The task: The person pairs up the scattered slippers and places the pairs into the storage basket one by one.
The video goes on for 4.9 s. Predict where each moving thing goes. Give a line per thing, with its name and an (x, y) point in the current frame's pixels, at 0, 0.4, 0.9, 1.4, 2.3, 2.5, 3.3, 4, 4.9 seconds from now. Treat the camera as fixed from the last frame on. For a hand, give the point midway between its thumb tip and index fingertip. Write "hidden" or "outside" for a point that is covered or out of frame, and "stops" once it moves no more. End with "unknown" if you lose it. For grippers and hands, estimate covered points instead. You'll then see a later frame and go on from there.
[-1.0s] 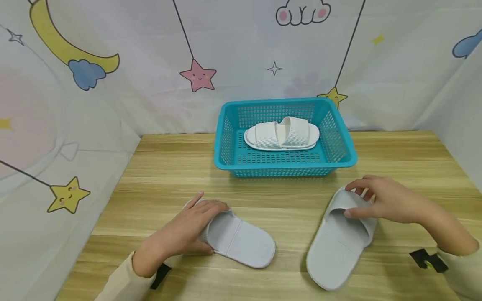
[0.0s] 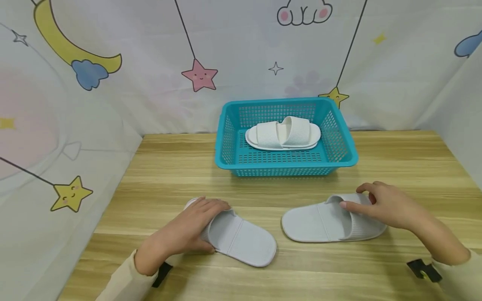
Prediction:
light gray ribbed slipper: (231, 233) (231, 233) (236, 233) (240, 229) (247, 227) (246, 224) (250, 222) (257, 220) (265, 222)
light gray ribbed slipper: (335, 220) (335, 220) (335, 220) (335, 221) (333, 221) (332, 221) (321, 222) (318, 220) (314, 222)
left hand: (218, 228) (217, 227) (224, 227) (226, 225) (232, 221) (232, 221) (237, 220) (242, 219) (253, 222)
right hand: (344, 199) (345, 197) (338, 218) (337, 216) (334, 217) (334, 217) (320, 217) (315, 216) (298, 219)

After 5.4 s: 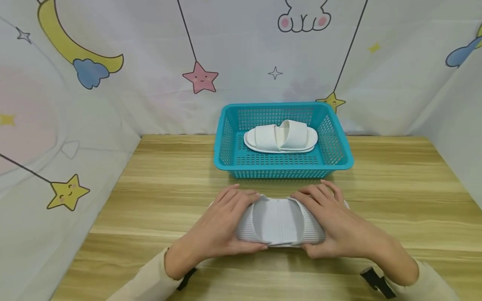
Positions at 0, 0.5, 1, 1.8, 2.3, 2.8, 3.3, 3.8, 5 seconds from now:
light gray ribbed slipper: (267, 221) (270, 218) (271, 218) (272, 218) (271, 220) (271, 216) (278, 209) stops
light gray ribbed slipper: (307, 222) (304, 220) (302, 220) (303, 220) (301, 222) (305, 221) (318, 216) stops
left hand: (258, 220) (267, 217) (271, 219) (275, 216) (277, 218) (271, 211) (242, 188) (234, 180) (237, 180)
right hand: (292, 219) (288, 217) (287, 216) (288, 215) (283, 217) (289, 216) (300, 211) (305, 208) (303, 209)

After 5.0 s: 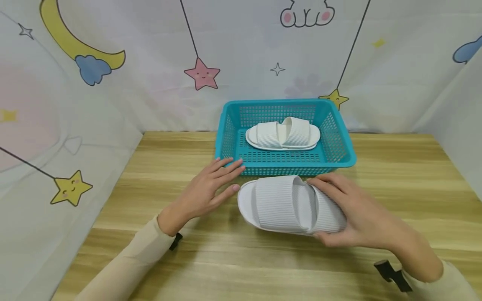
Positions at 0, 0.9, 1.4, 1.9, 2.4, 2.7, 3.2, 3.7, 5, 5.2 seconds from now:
light gray ribbed slipper: (282, 204) (295, 168) (290, 156) (287, 147) (279, 136) (274, 132) (269, 138) (268, 142) (268, 150) (268, 150)
light gray ribbed slipper: (322, 211) (333, 175) (326, 162) (322, 153) (313, 142) (306, 137) (299, 142) (295, 145) (293, 152) (294, 152)
right hand: (305, 207) (318, 173) (311, 162) (308, 151) (299, 141) (294, 137) (287, 139) (284, 143) (283, 149) (283, 149)

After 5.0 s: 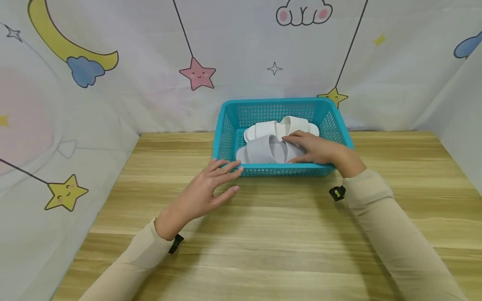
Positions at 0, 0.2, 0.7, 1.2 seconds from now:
right hand: (280, 150) (281, 150) (281, 149) (290, 137)

